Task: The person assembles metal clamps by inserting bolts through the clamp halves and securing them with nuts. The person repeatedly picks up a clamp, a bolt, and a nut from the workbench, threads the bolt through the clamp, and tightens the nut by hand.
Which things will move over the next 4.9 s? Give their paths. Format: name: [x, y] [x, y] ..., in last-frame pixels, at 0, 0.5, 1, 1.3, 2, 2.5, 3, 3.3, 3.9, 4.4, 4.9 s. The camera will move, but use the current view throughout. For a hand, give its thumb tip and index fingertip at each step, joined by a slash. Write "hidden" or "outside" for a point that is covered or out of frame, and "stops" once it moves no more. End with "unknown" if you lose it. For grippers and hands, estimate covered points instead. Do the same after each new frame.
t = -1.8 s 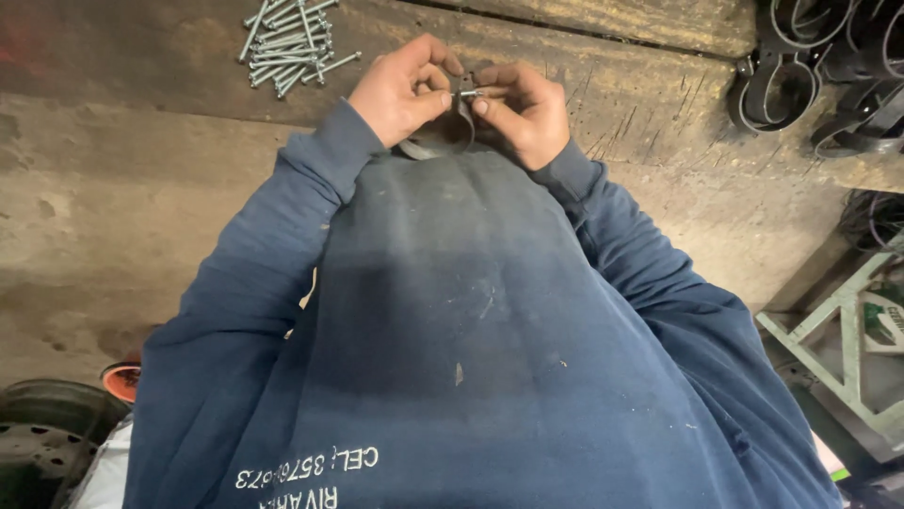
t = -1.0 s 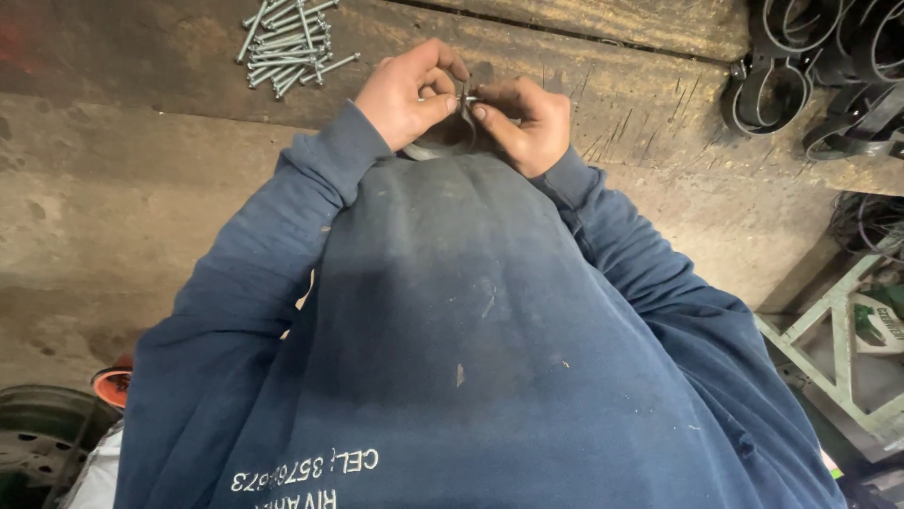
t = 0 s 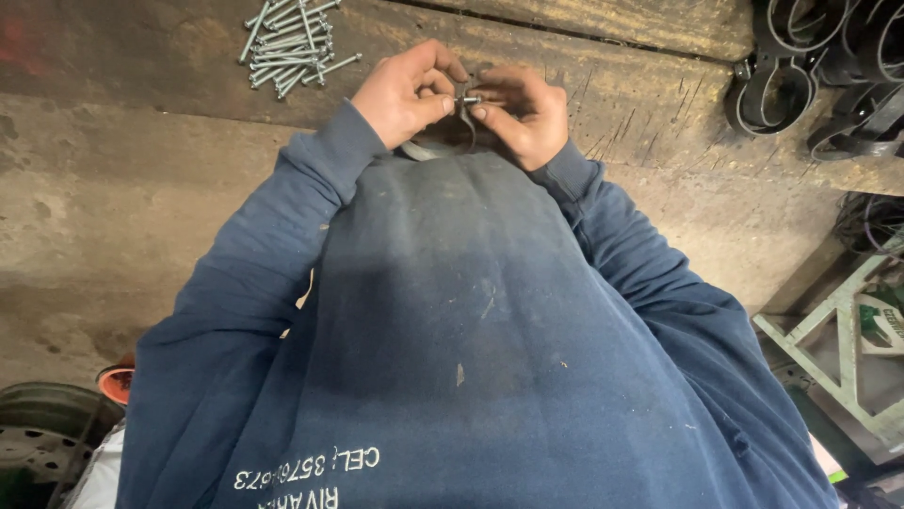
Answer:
long silver bolt: [462, 99] [462, 99] [461, 98] [464, 103] [467, 107] [466, 106] [457, 96] [444, 102] [442, 93] stops
left hand: [449, 102]/[460, 79] [449, 101]/[458, 76] [450, 104]/[460, 68] [452, 106]/[463, 70] [457, 107]/[464, 79] [457, 110]/[465, 79] [441, 95]/[450, 52] [398, 95]/[407, 46] [407, 100]/[406, 96] [412, 114]/[405, 76] [411, 104]/[410, 69]
right hand: [481, 108]/[488, 87] [476, 101]/[480, 92] [510, 106]/[487, 88] [500, 119]/[486, 92] [506, 113]/[495, 102] [501, 127]/[492, 96] [481, 101]/[488, 97] [485, 95]/[490, 95] stops

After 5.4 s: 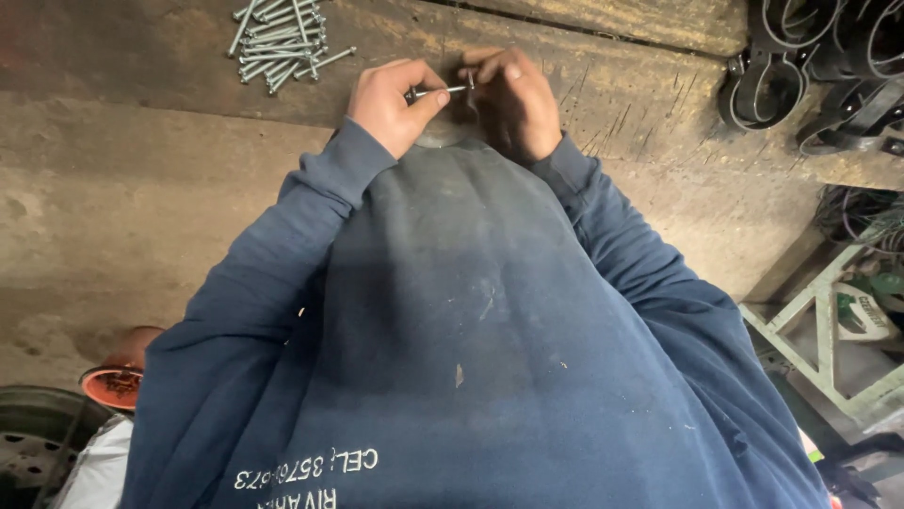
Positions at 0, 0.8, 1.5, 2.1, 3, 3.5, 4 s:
black metal ring clamp: [444, 120] [443, 122] [442, 122] [443, 120] [440, 117] [431, 89] outside
long silver bolt: [441, 91] [441, 92] [437, 92] [444, 92] [442, 87] [440, 48] hidden
small silver nut: hidden [475, 87] [473, 87] [476, 88] [476, 85] [473, 55] hidden
left hand: [443, 94]/[436, 90] [443, 98]/[436, 94] [434, 105]/[430, 55] [406, 99]/[405, 81] [403, 101]/[406, 77] [403, 82]/[389, 41] outside
right hand: [502, 68]/[484, 76] [523, 66]/[486, 76] [481, 87]/[472, 77] [485, 89]/[473, 90] [484, 87]/[469, 83] [471, 78]/[473, 42] outside

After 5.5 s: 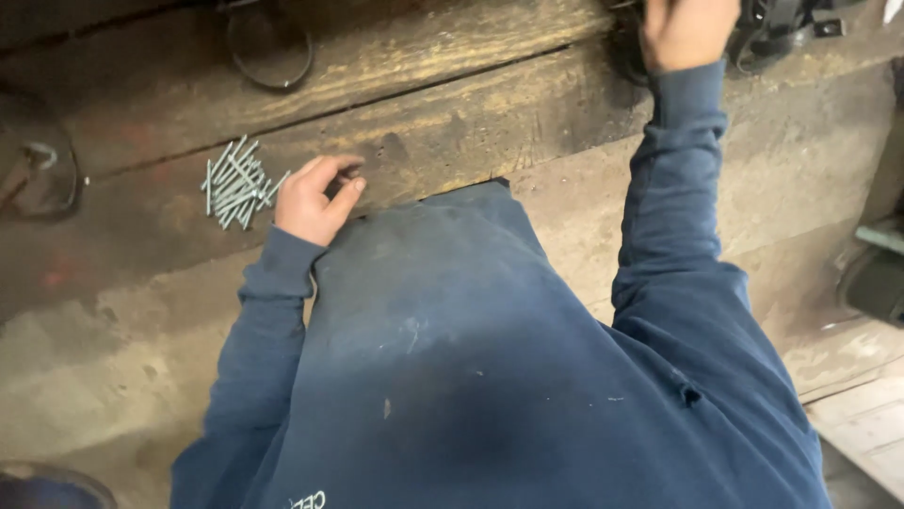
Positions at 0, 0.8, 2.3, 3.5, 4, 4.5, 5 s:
long silver bolt: hidden hidden [385, 187] [323, 159] [335, 142] [337, 146] [338, 149]
left hand: [360, 183]/[357, 163] [288, 207]/[271, 189] [368, 202]/[374, 187] [315, 171]/[316, 163] [328, 151]/[321, 151] [326, 155]/[328, 150] [327, 154]/[331, 147]

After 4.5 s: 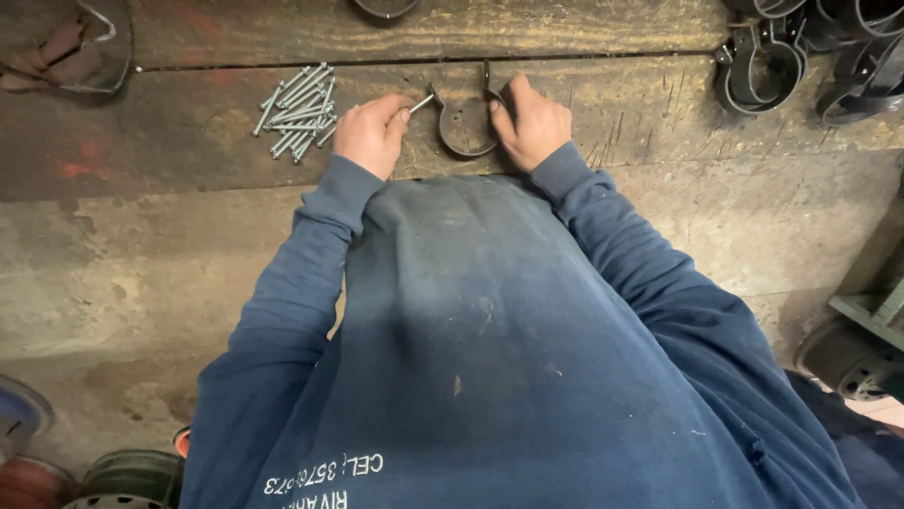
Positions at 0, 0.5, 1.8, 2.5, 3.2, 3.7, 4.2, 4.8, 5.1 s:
black metal ring clamp: [468, 119] [467, 120] [453, 143] [443, 146] [440, 150] [449, 155] [452, 145] stops
long silver bolt: [418, 105] [416, 107] [444, 110] [448, 113] [447, 114] [438, 130] [443, 115] [450, 118] [452, 119]
left hand: [405, 110]/[407, 105] [405, 109]/[409, 104] [443, 113]/[435, 113] [445, 114]/[440, 111] [448, 117]/[441, 112] [431, 116]/[442, 112] [415, 132]/[419, 103] [418, 135]/[414, 130] [418, 125]/[410, 132]
right hand: [494, 103]/[514, 97] [493, 104]/[513, 98] [473, 137]/[476, 112] [474, 133]/[483, 115] [471, 136]/[478, 119] [472, 115]/[473, 115] [481, 96]/[483, 100] [487, 100]/[488, 102] [489, 106]/[491, 105]

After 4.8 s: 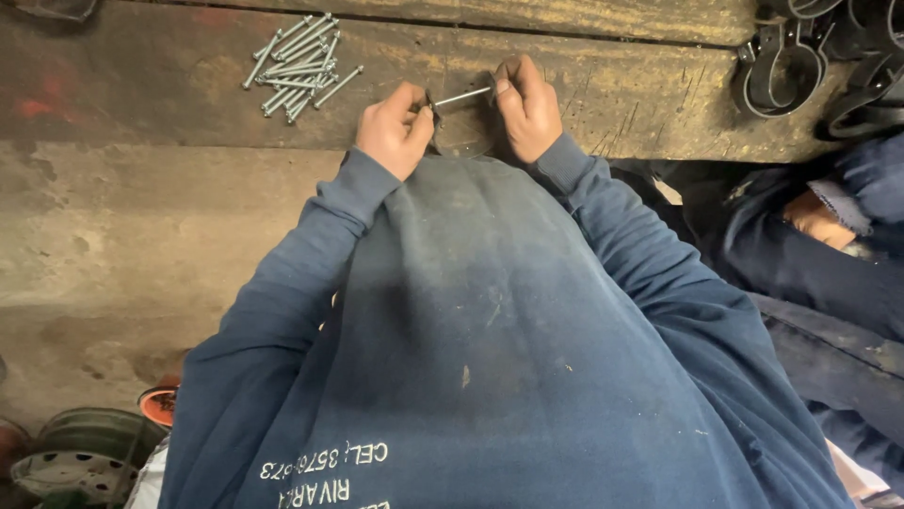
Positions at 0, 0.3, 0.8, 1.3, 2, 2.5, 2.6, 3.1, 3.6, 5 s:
black metal ring clamp: [468, 127] [467, 127] [469, 130] [466, 132] [463, 132] [468, 133] [466, 132] [464, 133] [463, 134] [469, 146]
long silver bolt: [462, 96] [464, 97] [471, 98] [466, 101] [459, 103] [462, 102] [460, 102] [462, 103] [462, 103] [474, 123]
small silver nut: hidden hidden hidden hidden [490, 102] [491, 96] [491, 97] [489, 101] [487, 102] [492, 121]
left hand: [427, 111]/[423, 105] [428, 101]/[418, 107] [468, 105]/[465, 96] [484, 117]/[477, 67] [470, 119]/[474, 80] [468, 108]/[474, 80] [467, 107]/[475, 80] [467, 106]/[463, 99] [465, 106]/[462, 101] [468, 129]/[469, 121]
right hand: [503, 80]/[503, 83] [505, 87]/[506, 86] [523, 109]/[514, 101] [545, 121]/[532, 98] [501, 106]/[500, 97] [493, 106]/[489, 64] [491, 106]/[487, 64] [493, 108]/[497, 94] [490, 106]/[494, 89] [491, 132]/[497, 114]

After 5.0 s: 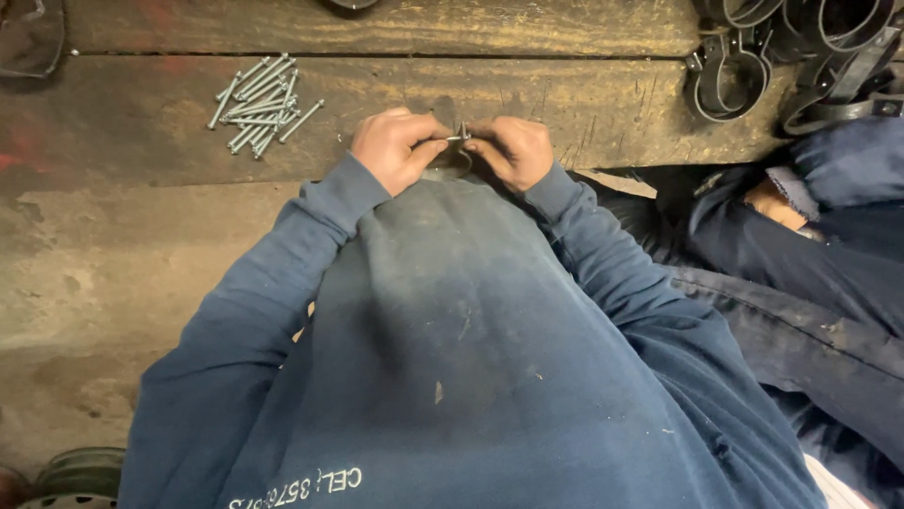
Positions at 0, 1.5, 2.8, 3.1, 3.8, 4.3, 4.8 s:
black metal ring clamp: [446, 161] [450, 164] [455, 167] [455, 167] [412, 127] [388, 47] [402, 42]
long silver bolt: [449, 139] [454, 143] [461, 147] [460, 145] [405, 88] outside outside
small silver nut: [468, 136] [471, 144] [477, 145] [477, 143] [449, 66] [426, 3] outside
left hand: [443, 145]/[444, 137] [445, 151]/[446, 144] [451, 150]/[447, 146] [451, 149]/[451, 143] [405, 103]/[389, 51] [342, 93]/[335, 62] [312, 105]/[312, 84]
right hand: [467, 146]/[471, 128] [473, 152]/[477, 135] [483, 161]/[484, 135] [478, 171]/[486, 136] [438, 117]/[447, 92] [419, 82]/outside [490, 73]/[510, 19]

